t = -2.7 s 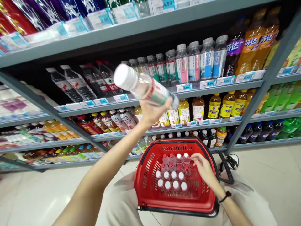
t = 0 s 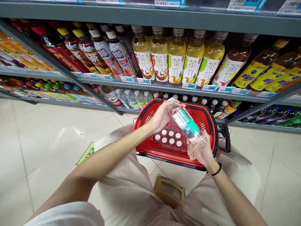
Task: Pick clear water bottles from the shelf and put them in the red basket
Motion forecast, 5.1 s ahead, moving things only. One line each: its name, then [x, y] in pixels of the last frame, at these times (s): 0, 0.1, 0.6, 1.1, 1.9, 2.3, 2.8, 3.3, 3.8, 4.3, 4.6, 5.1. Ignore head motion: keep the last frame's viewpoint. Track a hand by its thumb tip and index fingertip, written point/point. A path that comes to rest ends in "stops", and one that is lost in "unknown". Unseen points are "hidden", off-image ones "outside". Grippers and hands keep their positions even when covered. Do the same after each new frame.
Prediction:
clear bottle with green label: [187, 124] [186, 125] [189, 129] [185, 144] [183, 145] stops
clear bottle with pink label: outside outside outside outside outside outside [224, 80] [183, 117] [177, 120] [182, 120] [185, 120] [188, 133]
left hand: [175, 99]/[179, 103] [175, 97]/[178, 101] [194, 130]/[190, 124] [187, 147]/[189, 141] [220, 85]/[218, 94] outside [234, 83]/[217, 81] [189, 113]/[186, 108] [185, 117]/[183, 109] [186, 120]/[184, 107] [184, 118]/[183, 111] [192, 134]/[188, 128]
right hand: [204, 130]/[187, 145] [202, 133]/[187, 140] [212, 130]/[215, 123] [216, 133]/[217, 128] [213, 133]/[213, 129] [211, 134]/[210, 130] [216, 127]/[196, 129] [192, 128]/[183, 132] [180, 137]/[183, 130] [193, 132]/[182, 136] [198, 126]/[191, 136] [185, 149]/[187, 146]

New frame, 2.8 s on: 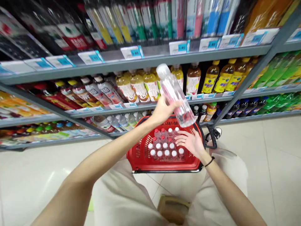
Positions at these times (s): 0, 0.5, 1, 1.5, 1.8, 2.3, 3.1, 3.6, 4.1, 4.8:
clear bottle with pink label: [176, 95] [163, 127] [158, 131] [162, 130] [167, 129] [177, 140] [178, 150] stops
clear bottle with pink label: [194, 18] [194, 18] [194, 18] [194, 18] [194, 18] [194, 18] [194, 18] [194, 18] [196, 7] [171, 118]
left hand: [181, 96]/[177, 95] [164, 123]/[165, 119] [161, 127]/[161, 121] [162, 129]/[161, 119] [162, 128]/[162, 122] [180, 141]/[177, 136] [179, 150]/[177, 148] [182, 120]/[183, 123] [204, 16]/[190, 9] [182, 113]/[170, 103]
right hand: [191, 128]/[177, 135] [173, 135]/[168, 140] [165, 145]/[168, 139] [174, 137]/[168, 143] [180, 132]/[177, 142] [179, 157]/[180, 154] [177, 159]/[178, 156] [177, 160]/[177, 156] [178, 160]/[177, 155] [181, 127]/[172, 128]

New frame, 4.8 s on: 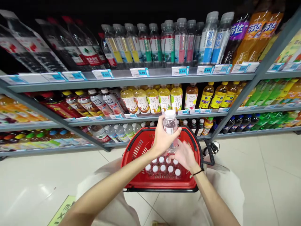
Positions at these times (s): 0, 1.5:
clear bottle with pink label: [171, 131] [185, 156]
left hand: [181, 128]/[171, 118] [189, 156]/[183, 153]
right hand: [180, 141]/[171, 141] [203, 152]/[202, 146]

